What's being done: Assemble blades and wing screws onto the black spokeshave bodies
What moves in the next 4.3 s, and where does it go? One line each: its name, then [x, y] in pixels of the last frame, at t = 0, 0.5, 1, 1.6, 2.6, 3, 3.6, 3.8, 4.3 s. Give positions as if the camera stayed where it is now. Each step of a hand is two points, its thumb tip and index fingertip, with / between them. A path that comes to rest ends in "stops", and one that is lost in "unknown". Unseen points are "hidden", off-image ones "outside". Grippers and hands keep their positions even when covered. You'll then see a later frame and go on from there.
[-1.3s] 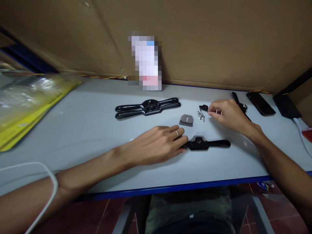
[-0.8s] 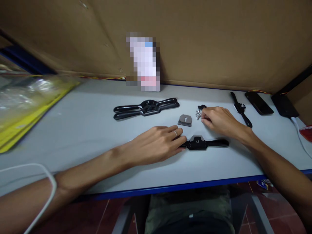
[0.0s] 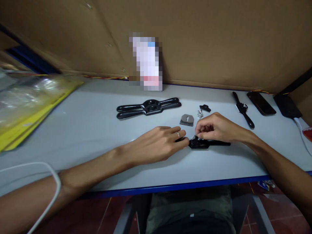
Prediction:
right hand: [200, 137]/[200, 139] [204, 135]/[209, 140] [203, 132]/[203, 137] unknown

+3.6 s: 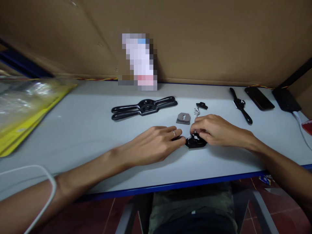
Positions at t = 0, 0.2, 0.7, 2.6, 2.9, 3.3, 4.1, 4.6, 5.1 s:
left hand: [174, 139]/[177, 144] [174, 139]/[177, 144] [174, 140]/[177, 144] [174, 140]/[177, 144] [174, 140]/[177, 144] [172, 140]/[177, 145] [175, 140]/[176, 145] [181, 145]/[183, 141] [179, 144]/[182, 142]
right hand: [202, 131]/[194, 138] [202, 132]/[194, 138] [206, 129]/[200, 136] [207, 136]/[207, 145] [203, 133]/[203, 142] [211, 132]/[215, 141] [210, 132]/[213, 140] [207, 132]/[205, 139] [207, 132]/[207, 140]

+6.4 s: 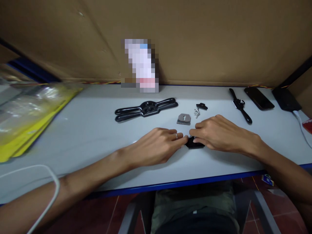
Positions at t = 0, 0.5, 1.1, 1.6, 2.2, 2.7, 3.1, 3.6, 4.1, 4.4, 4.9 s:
black spokeshave body with blade: [195, 143] [195, 140] [194, 139] [196, 143] [200, 144] [235, 99] [229, 104] [230, 103] [250, 92] [250, 102] [246, 104]
left hand: [178, 142]/[183, 143] [180, 142]/[183, 141] [181, 142]/[184, 140] [182, 142]/[187, 140] [178, 136]/[184, 127] [182, 145]/[173, 152] [181, 145]/[177, 149] [181, 148]/[175, 151] [180, 146]/[171, 153] stops
right hand: [199, 136]/[201, 140] [197, 130]/[208, 133] [197, 144]/[202, 136] [190, 146]/[198, 140] [193, 147]/[201, 142] [228, 93]/[231, 99] [226, 101]/[228, 102] [228, 103]/[231, 104] [248, 90]/[248, 94] [248, 101]/[249, 103] [243, 103]/[243, 106]

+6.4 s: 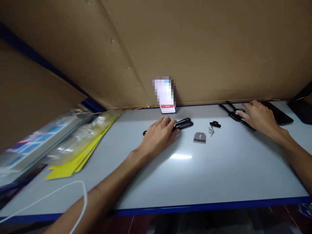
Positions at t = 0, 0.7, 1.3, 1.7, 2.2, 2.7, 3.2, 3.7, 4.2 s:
black spokeshave body: [170, 129] [175, 137] [200, 156] [201, 155] [202, 155] [202, 156] stops
grey slotted blade: [200, 136] [200, 136] [200, 136] [200, 136] [210, 127] [207, 132] [199, 149] [200, 151] [201, 153]
left hand: [177, 130]/[175, 128] [177, 140]/[179, 136] [198, 160]/[202, 149] [201, 161]/[197, 154] [202, 161]/[198, 153] [195, 162]/[186, 157] [191, 158]/[184, 158] [191, 159]/[184, 158] [192, 159]/[187, 158]
right hand: [237, 112]/[241, 108] [211, 145]/[203, 134] [229, 114]/[228, 119] [226, 118]/[222, 119] [209, 130]/[210, 127] [209, 132]/[207, 130] [202, 146]/[204, 149] [201, 148]/[204, 152] [202, 148]/[206, 153]

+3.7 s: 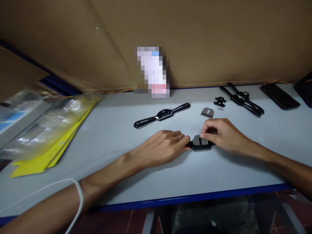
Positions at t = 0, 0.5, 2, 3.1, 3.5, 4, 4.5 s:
black cap iron: [219, 103] [219, 103] [219, 103] [219, 104] [215, 119] [202, 143] [202, 144]
left hand: [190, 148]/[181, 146] [190, 148]/[185, 146] [190, 148]/[187, 145] stops
right hand: [201, 136]/[205, 140] [202, 136]/[206, 140] [231, 100]/[228, 102] [222, 102]/[222, 100] [216, 113]/[217, 118] [203, 128]/[205, 133] [230, 98]/[229, 103]

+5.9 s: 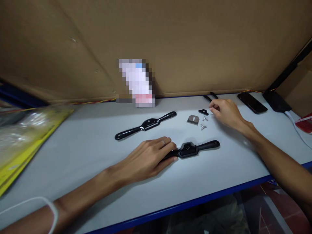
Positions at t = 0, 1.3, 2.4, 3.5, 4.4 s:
silver wing screw: [210, 108] [188, 144] stops
right hand: [213, 109]/[210, 110] [197, 141]/[199, 147] [187, 142]/[193, 146] [185, 143]/[188, 145] [189, 136]/[192, 144]

